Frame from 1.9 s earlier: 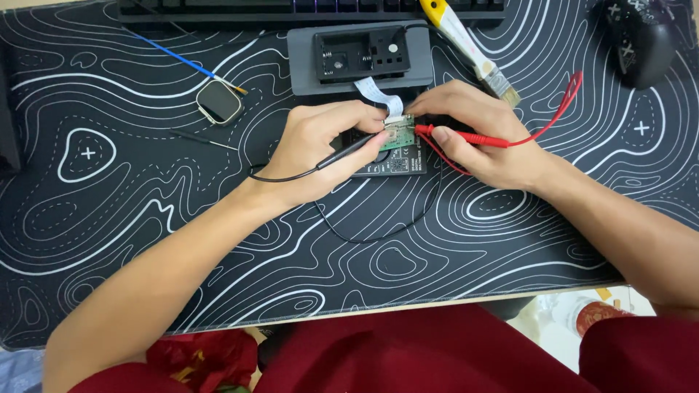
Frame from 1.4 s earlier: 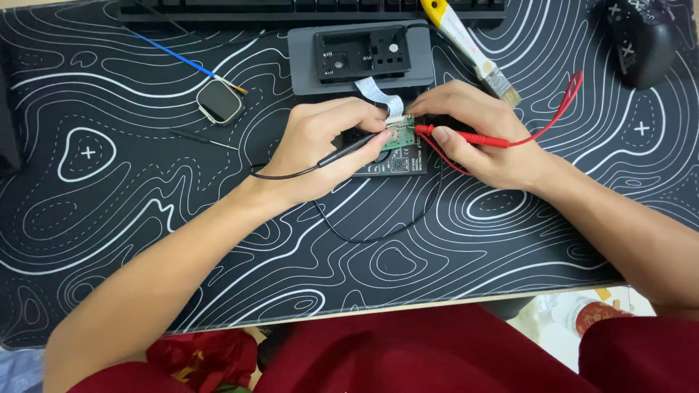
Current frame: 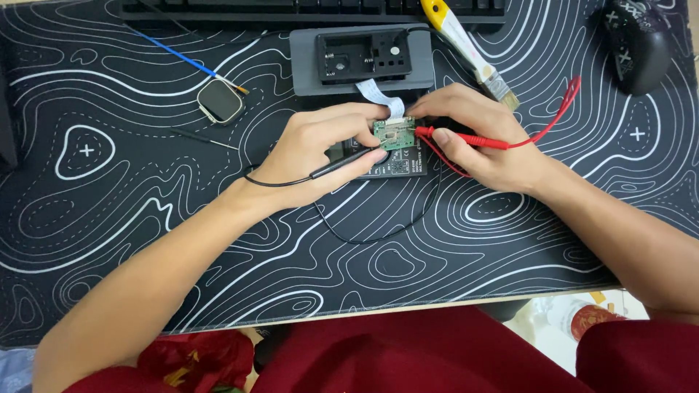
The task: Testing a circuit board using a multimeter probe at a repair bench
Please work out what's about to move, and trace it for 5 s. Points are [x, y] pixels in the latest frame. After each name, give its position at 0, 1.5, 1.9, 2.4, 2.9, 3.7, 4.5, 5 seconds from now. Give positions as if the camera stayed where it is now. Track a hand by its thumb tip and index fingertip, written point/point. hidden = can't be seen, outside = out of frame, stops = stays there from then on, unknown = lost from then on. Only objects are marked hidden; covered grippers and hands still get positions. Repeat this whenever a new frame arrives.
red multimeter probe: [467, 139] [539, 130] [486, 152] stops
black wired computer mouse: [638, 47] [638, 47] [638, 47] [630, 25] [600, 62] [615, 62] [626, 35] [631, 35]
left hand: [382, 153]/[370, 155] [383, 149]/[379, 149] [383, 148]/[385, 147] [386, 147]/[384, 145] [385, 148]/[386, 140] [386, 148]/[387, 140] [386, 151]/[388, 138] [383, 147]/[384, 135]
right hand: [435, 129]/[412, 114] [499, 139]/[512, 182] [624, 36]/[622, 26] [616, 46]/outside [602, 82]/[612, 39] [602, 84]/[611, 41] [610, 55]/[630, 8] [612, 56]/[644, 12]

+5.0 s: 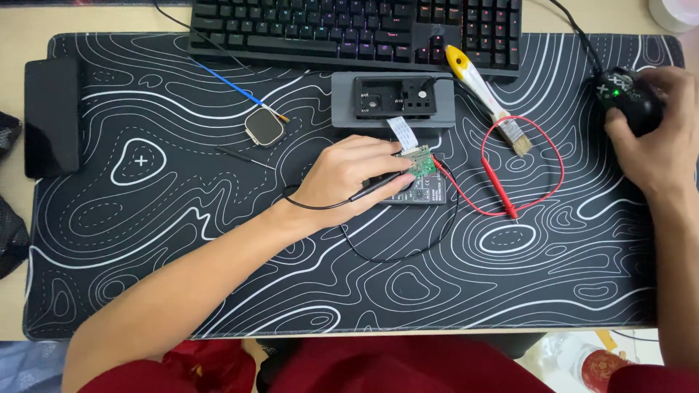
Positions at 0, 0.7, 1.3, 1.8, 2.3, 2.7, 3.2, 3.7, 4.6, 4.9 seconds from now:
black multimeter probe: [375, 187] [373, 187] [376, 194] [378, 194] [381, 198] [380, 200] [379, 207] [376, 222] stops
left hand: [410, 178]/[411, 168] [410, 183]/[412, 168] [412, 185]/[408, 171] [414, 195]/[408, 179] [415, 189]/[406, 185] [413, 190]/[407, 183] [413, 191]/[409, 182] [411, 184]/[397, 193] [405, 182]/[392, 196] [407, 180]/[399, 184]
right hand: [616, 113]/[644, 77] [623, 112]/[646, 77] [624, 117]/[642, 78] [621, 108]/[644, 74] [620, 108]/[640, 65] [619, 107]/[639, 62] [619, 109]/[644, 65] [620, 104]/[646, 68] [623, 106]/[645, 69] [621, 110]/[646, 73]

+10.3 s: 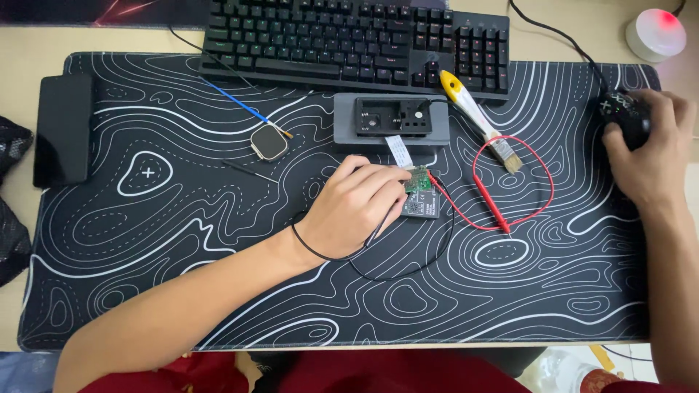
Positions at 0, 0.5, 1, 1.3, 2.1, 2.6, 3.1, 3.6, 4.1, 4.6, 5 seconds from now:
black multimeter probe: [378, 227] [378, 226] [379, 223] [370, 228] [373, 222] [373, 218] stops
left hand: [402, 190]/[396, 198] [402, 192]/[397, 197] [406, 190]/[398, 194] [405, 189]/[398, 192] [402, 198]/[404, 190] stops

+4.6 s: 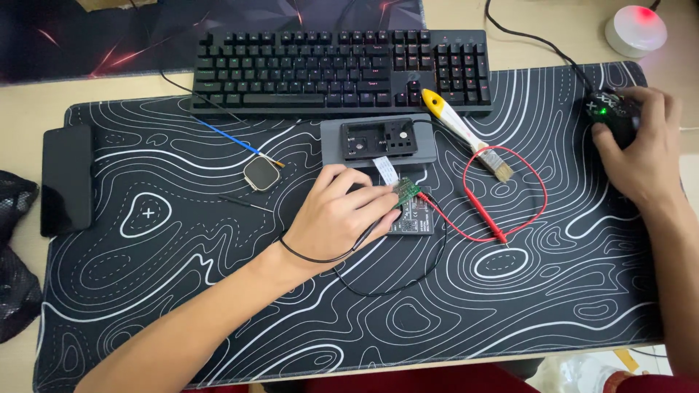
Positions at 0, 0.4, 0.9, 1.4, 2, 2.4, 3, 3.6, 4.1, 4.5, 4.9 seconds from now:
small green circuit board: [406, 191] [407, 192] [406, 194] [407, 196] [407, 200] [405, 200] [411, 208] stops
left hand: [397, 207]/[393, 202] [398, 210]/[393, 206] [400, 212]/[393, 203] [398, 211]/[393, 205] [399, 215]/[393, 210] [398, 216]/[395, 211] [403, 219]/[397, 211] [406, 222]/[401, 210] [399, 220]/[398, 214] stops
right hand: [602, 129]/[621, 94] [601, 129]/[617, 84] [603, 128]/[630, 97] [601, 130]/[628, 90] [563, 138]/[571, 112] [429, 212]/[424, 172] [410, 219]/[407, 194] stops

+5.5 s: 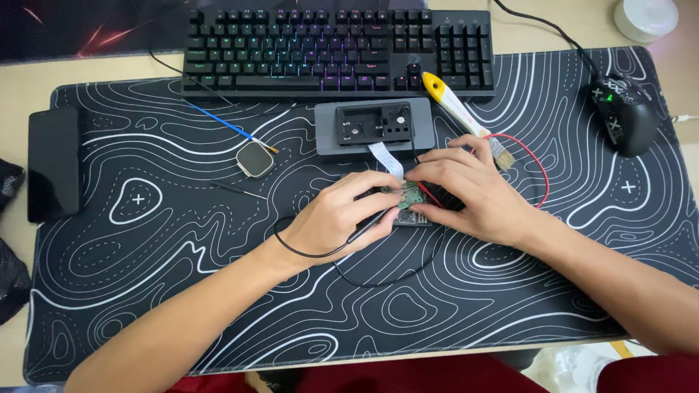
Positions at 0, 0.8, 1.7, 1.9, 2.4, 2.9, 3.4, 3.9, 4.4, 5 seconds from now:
black wired computer mouse: [625, 116] [625, 116] [625, 116] [625, 116] [625, 116] [625, 116] [625, 116] [589, 89] [596, 88] [582, 104]
right hand: [413, 209]/[409, 177] [415, 200]/[409, 175] [413, 201]/[408, 175] [413, 202]/[409, 175] [413, 202]/[409, 175] [419, 201]/[412, 172] [596, 126]/[629, 65] [579, 101]/[599, 60] [587, 99]/[613, 57] [510, 141]/[519, 126]

